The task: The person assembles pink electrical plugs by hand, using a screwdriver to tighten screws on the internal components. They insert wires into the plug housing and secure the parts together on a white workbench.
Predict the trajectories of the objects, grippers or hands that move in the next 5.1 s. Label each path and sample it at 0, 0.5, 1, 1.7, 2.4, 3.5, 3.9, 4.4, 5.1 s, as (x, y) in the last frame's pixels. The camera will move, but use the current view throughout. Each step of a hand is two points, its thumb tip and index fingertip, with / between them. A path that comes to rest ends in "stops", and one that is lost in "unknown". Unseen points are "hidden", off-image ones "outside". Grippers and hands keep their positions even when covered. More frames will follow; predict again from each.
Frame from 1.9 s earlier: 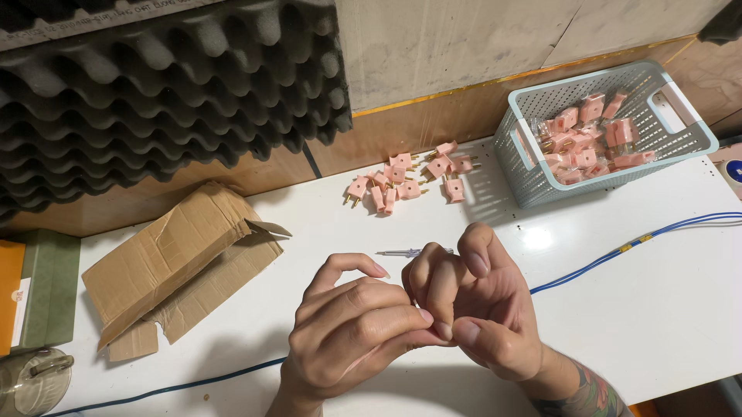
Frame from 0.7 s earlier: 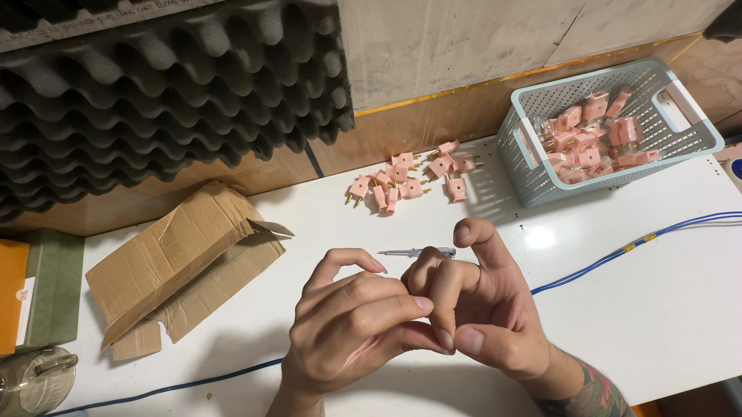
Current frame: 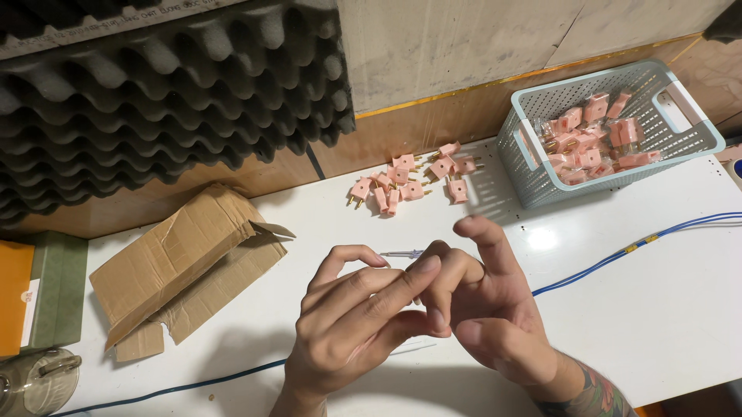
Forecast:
left hand: (443, 306)/(424, 262) (442, 315)/(431, 274) (448, 318)/(434, 276) (444, 319)/(429, 278) (395, 302)/(402, 291) (432, 329)/(405, 316) (431, 320)/(416, 312) (445, 338)/(425, 320) (439, 333)/(427, 339)
right hand: (465, 329)/(460, 230) (468, 329)/(463, 231) (463, 321)/(464, 238) (476, 318)/(454, 237) (449, 328)/(411, 251) (453, 300)/(464, 248) (444, 315)/(466, 255) (434, 330)/(468, 267) (435, 341)/(467, 271)

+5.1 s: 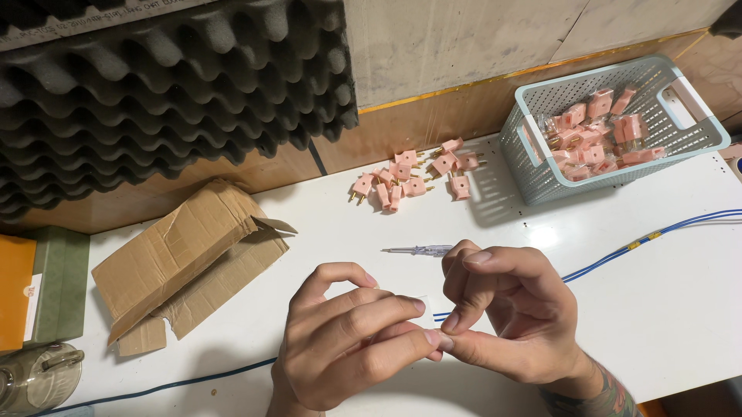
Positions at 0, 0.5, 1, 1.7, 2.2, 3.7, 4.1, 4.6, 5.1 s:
left hand: (444, 329)/(432, 335) (422, 315)/(433, 327) (416, 319)/(430, 312) (417, 322)/(430, 312) (412, 300)/(426, 300) (433, 316)/(444, 330) (429, 311)/(445, 341) (417, 305)/(441, 337) (392, 339)/(414, 375)
right hand: (440, 337)/(472, 267) (445, 328)/(484, 267) (439, 324)/(471, 255) (435, 320)/(467, 252) (435, 321)/(451, 239) (453, 336)/(498, 269) (449, 343)/(516, 291) (445, 343)/(491, 291) (441, 327)/(493, 247)

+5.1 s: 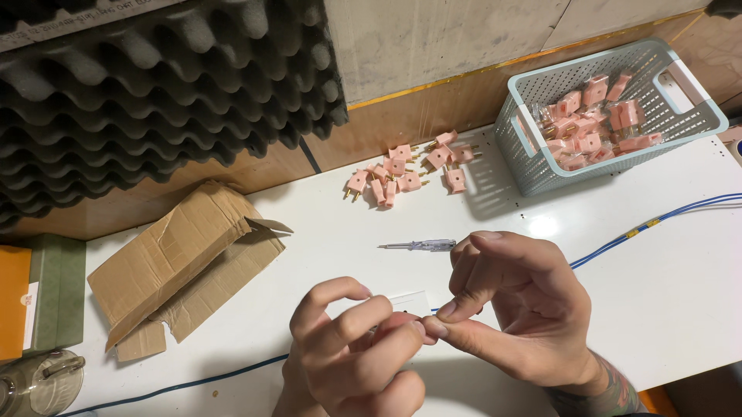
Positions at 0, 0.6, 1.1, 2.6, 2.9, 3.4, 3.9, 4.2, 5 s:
left hand: (382, 337)/(405, 373) (456, 350)/(424, 350) (441, 334)/(436, 328) (420, 318)/(426, 339) (427, 314)/(434, 332) (409, 300)/(422, 322) (418, 319)/(402, 330) (433, 329)/(414, 336) (435, 364)/(423, 336)
right hand: (433, 324)/(481, 242) (445, 333)/(554, 234) (443, 337)/(527, 238) (434, 335)/(515, 259) (440, 336)/(521, 264) (430, 327)/(481, 228) (421, 321)/(480, 211) (423, 328)/(488, 232) (432, 350)/(483, 226)

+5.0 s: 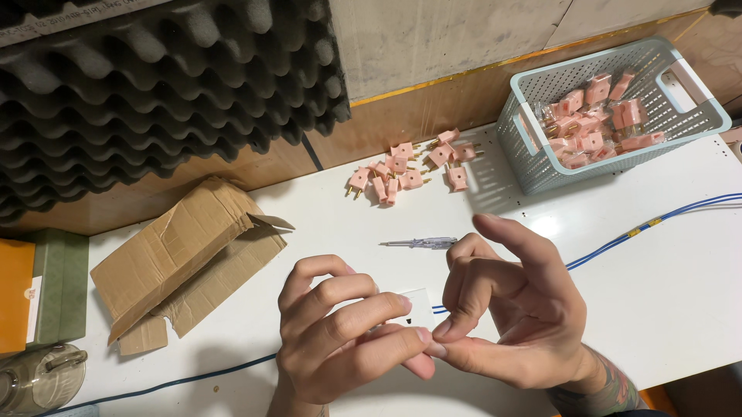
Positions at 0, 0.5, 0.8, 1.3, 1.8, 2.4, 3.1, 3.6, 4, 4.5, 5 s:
left hand: (439, 357)/(426, 329) (437, 391)/(428, 348) (437, 390)/(431, 347) (436, 382)/(435, 345) (433, 317)/(427, 328) (418, 294)/(431, 314) (379, 276)/(411, 304) (390, 281)/(414, 311) (410, 286)/(411, 324) (429, 335)/(419, 332) (378, 345)/(379, 304)
right hand: (435, 344)/(487, 220) (423, 355)/(427, 214) (421, 356)/(427, 215) (423, 351)/(430, 215) (429, 332)/(453, 213) (431, 316)/(497, 232) (422, 308)/(472, 216) (424, 310)/(497, 214) (428, 315)/(505, 221) (428, 319)/(516, 224) (466, 301)/(599, 210)

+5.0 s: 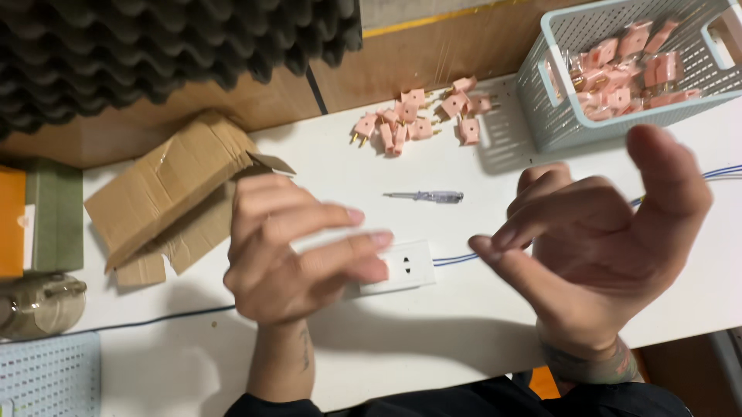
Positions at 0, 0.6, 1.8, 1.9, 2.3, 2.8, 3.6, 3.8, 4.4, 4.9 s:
clear-handled tester screwdriver: (424, 196) (424, 196) (424, 196) (424, 196) (424, 196) (424, 196) (426, 191) (450, 177) (441, 185) (435, 192)
pink plug with dark blue cord: hidden (382, 273) (419, 262) stops
left hand: (384, 273)/(387, 234) (376, 300)/(364, 255) (380, 293)/(364, 252) (378, 293)/(364, 252) (382, 295)/(367, 252) (344, 198)/(337, 201) (330, 195)/(322, 234) (330, 195)/(320, 235) (331, 195)/(324, 227) (333, 197)/(325, 236)
right hand: (476, 241)/(649, 134) (378, 292)/(375, 256) (408, 276)/(406, 254) (408, 276)/(406, 253) (410, 273)/(408, 249) (437, 203)/(431, 177) (444, 199)/(438, 187) (454, 186)/(453, 175) (442, 196)/(448, 182) (448, 184)/(451, 174)

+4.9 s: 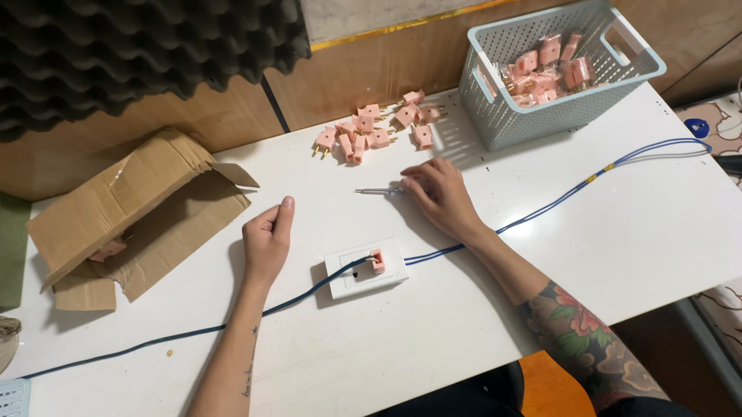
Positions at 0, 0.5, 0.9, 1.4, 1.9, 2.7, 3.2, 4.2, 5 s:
left hand: (288, 201)/(282, 240) (295, 202)/(292, 231) (295, 205)/(275, 243) (301, 205)/(280, 248) (303, 206)/(282, 246) (352, 299)/(342, 254) stops
right hand: (402, 181)/(405, 174) (409, 179)/(404, 172) (407, 176)/(416, 181) (432, 161)/(450, 201) (445, 157)/(445, 204) (377, 272)/(376, 251) (372, 274)/(369, 249) (372, 274)/(371, 251) (371, 264)/(366, 247)

